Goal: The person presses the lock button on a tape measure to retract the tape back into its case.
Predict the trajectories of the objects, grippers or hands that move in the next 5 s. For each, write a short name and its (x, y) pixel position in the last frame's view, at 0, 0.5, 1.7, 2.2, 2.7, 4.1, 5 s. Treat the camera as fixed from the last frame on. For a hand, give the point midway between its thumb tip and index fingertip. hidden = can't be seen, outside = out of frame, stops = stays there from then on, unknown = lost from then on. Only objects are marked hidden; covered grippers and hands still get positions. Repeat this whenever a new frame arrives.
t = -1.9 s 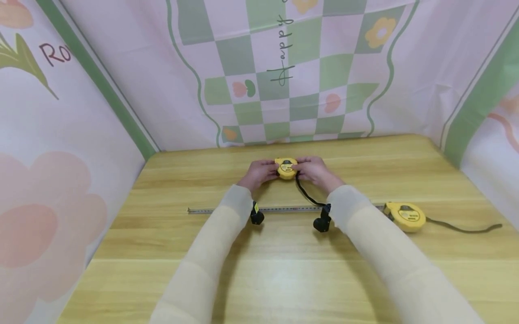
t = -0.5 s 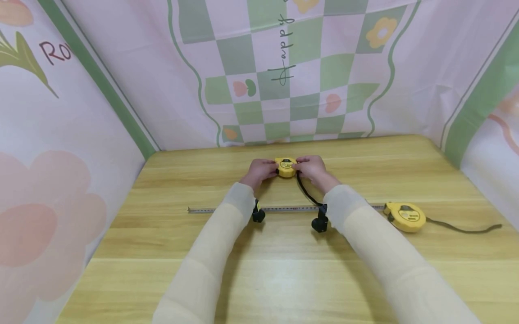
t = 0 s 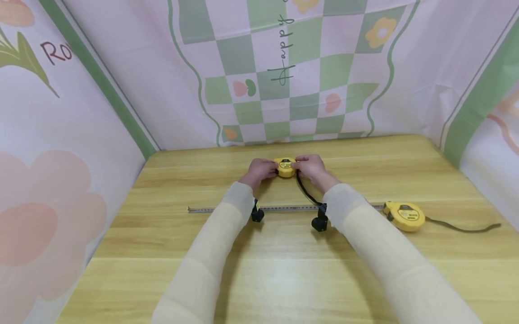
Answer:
left hand: (287, 164) (286, 163) (261, 172) (231, 188) (211, 200) (201, 213) (202, 213)
right hand: (304, 162) (306, 159) (324, 166) (348, 178) (371, 187) (398, 212) (398, 216)

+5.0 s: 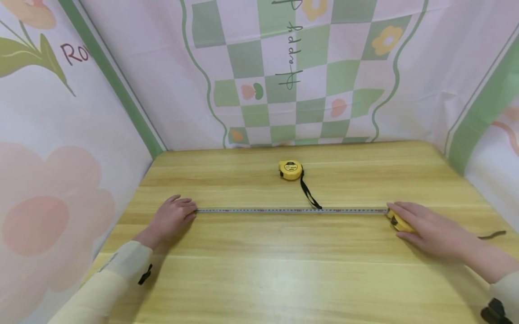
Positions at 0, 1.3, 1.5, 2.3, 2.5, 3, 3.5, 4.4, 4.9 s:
larger yellow tape measure with strap: (404, 221) (402, 206) (402, 198) (402, 169) (402, 162) (405, 156) stops
left hand: (207, 212) (203, 197) (202, 191) (196, 174) (195, 168) (195, 161) stops
right hand: (402, 220) (404, 206) (407, 197) (409, 168) (409, 161) (413, 157) (411, 159) (411, 165) (413, 169)

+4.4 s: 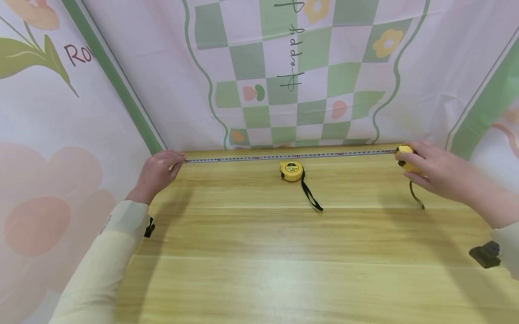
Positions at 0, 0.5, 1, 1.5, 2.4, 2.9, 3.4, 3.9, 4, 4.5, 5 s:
left hand: (195, 161) (197, 161) (196, 161) (196, 161) (195, 160) (194, 160) (198, 161) (201, 161) (202, 160) (207, 159) (210, 158)

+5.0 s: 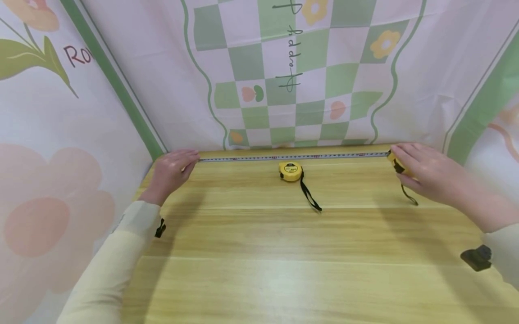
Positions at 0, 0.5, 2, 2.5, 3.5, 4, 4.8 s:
larger yellow tape measure with strap: (397, 162) (396, 164) (391, 166) (387, 166) (384, 167) (381, 167) (377, 167)
left hand: (209, 159) (213, 160) (221, 161) (222, 162) (226, 164) stops
right hand: (405, 162) (403, 163) (397, 166) (393, 166) (389, 166) (387, 166) (384, 166)

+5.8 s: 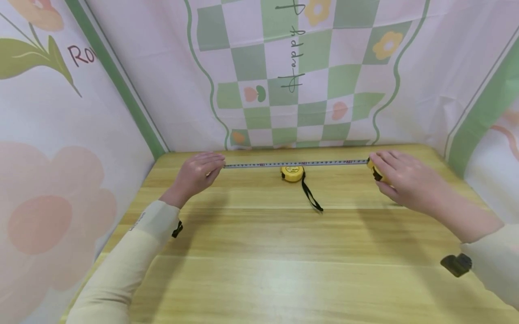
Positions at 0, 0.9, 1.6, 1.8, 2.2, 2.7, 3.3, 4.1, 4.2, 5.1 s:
larger yellow tape measure with strap: (376, 169) (373, 170) (371, 170) (370, 171) (369, 171) (367, 172) (367, 172) (364, 174) (364, 174) (359, 175)
left hand: (235, 165) (240, 165) (243, 165) (244, 165) (245, 166) (247, 165) (250, 164) (253, 164) (254, 165) (258, 166)
right hand: (383, 169) (379, 169) (379, 171) (377, 170) (376, 171) (375, 172) (374, 171) (371, 173) (371, 173) (366, 174)

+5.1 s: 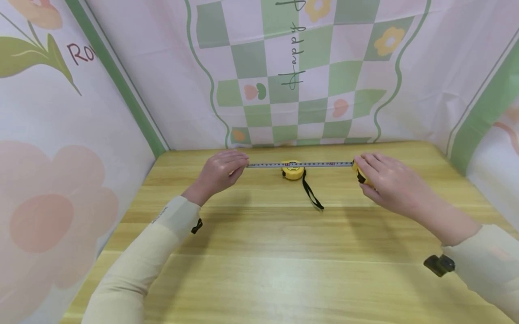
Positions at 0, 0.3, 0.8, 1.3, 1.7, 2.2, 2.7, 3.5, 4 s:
larger yellow tape measure with strap: (361, 172) (360, 172) (357, 173) (354, 173) (350, 173) (347, 173) (343, 172) (340, 174) (337, 174)
left hand: (259, 164) (259, 163) (263, 164) (266, 164) (266, 164) (268, 164) (270, 164) (273, 164) (275, 165)
right hand: (368, 171) (367, 170) (365, 171) (363, 173) (357, 172) (355, 173) (352, 172) (349, 173) (346, 173)

